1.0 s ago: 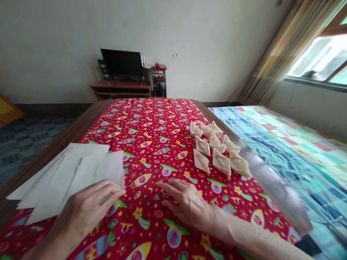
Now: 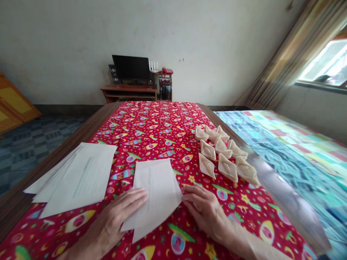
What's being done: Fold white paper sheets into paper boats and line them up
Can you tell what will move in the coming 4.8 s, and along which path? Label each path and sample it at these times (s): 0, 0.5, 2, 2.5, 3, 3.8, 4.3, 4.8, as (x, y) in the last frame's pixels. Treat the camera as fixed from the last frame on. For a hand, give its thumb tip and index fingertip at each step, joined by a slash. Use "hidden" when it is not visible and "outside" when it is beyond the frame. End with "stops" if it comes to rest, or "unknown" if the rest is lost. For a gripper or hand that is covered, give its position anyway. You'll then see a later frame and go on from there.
white paper sheet: (157, 196) (166, 196) (165, 199) (163, 193) (161, 182) (161, 179) stops
white paper sheet: (152, 193) (159, 194) (84, 176) stops
left hand: (137, 216)/(148, 197) (141, 206)/(156, 196) (45, 203)/(70, 192) (133, 212)/(147, 190) (145, 196)/(146, 200) (146, 185)/(143, 182) (165, 199)/(172, 183) (163, 199)/(173, 184)
right hand: (188, 203)/(181, 203) (184, 205)/(176, 201) (189, 209)/(177, 198) (188, 203)/(175, 197) (179, 191)/(174, 194) (177, 178)/(184, 185) stops

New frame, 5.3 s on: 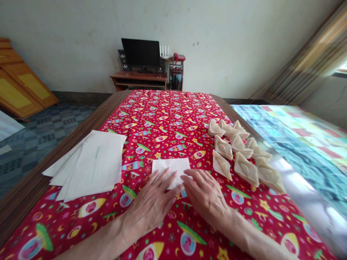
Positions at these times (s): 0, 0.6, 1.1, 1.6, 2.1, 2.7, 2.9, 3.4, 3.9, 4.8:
white paper sheet: (171, 172) (171, 173) (171, 175) (172, 174) (171, 171) (174, 179) (174, 179) (173, 170) stops
left hand: (173, 198)/(185, 185) (163, 202)/(176, 188) (145, 207)/(157, 191) (165, 190)/(174, 182) (159, 180)/(167, 175) (162, 192)/(169, 190) (163, 189)/(170, 187) (163, 172)/(158, 180) (165, 168)/(158, 174) (170, 186)/(183, 178)
right hand: (187, 185)/(181, 178) (187, 215)/(181, 187) (192, 207)/(183, 188) (191, 194)/(182, 187) (175, 188)/(174, 189) (192, 186)/(185, 184) (190, 188)/(184, 188) (186, 174)/(193, 184) (187, 172)/(192, 180) (187, 171)/(192, 177)

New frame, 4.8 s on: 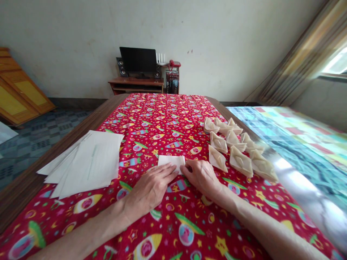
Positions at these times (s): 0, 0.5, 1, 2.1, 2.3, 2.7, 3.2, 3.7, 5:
white paper sheet: (171, 164) (172, 164) (172, 165) (171, 165) (172, 164) (171, 165) (179, 155) (172, 171) (172, 166)
left hand: (167, 180)/(180, 172) (165, 183)/(181, 173) (157, 184)/(173, 173) (158, 183)/(161, 172) (158, 183)/(160, 172) (158, 182)/(164, 170) (156, 180)/(168, 166) (163, 187)/(169, 182) (162, 176)/(159, 183)
right hand: (184, 166)/(190, 173) (182, 180)/(181, 184) (186, 178)/(189, 183) (187, 174)/(189, 178) (185, 168)/(188, 167) (182, 173)/(188, 176) (192, 167)/(191, 170) (181, 185)/(182, 186) (183, 191)/(176, 183)

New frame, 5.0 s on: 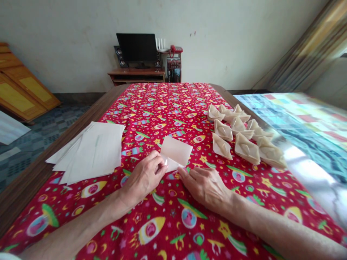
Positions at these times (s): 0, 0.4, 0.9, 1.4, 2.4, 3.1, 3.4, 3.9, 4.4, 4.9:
white paper sheet: (175, 155) (175, 155) (175, 153) (174, 154) (173, 155) (175, 155) (174, 162) (171, 160) (168, 160) (168, 159)
left hand: (165, 164)/(162, 171) (164, 164)/(161, 170) (168, 172)/(180, 167) (159, 179)/(178, 169) (152, 180)/(165, 168) (160, 161)/(168, 158) (157, 163)/(170, 162) (151, 180)/(171, 168) (155, 180)/(171, 169) (156, 182)/(174, 171)
right hand: (186, 178)/(179, 171) (185, 177)/(181, 171) (184, 175)/(184, 176) (184, 176)/(184, 174) (184, 175)/(184, 174) (194, 161)/(187, 158) (181, 186)/(177, 182) (178, 171)/(178, 174) (176, 161)/(179, 165) (176, 162)/(181, 165)

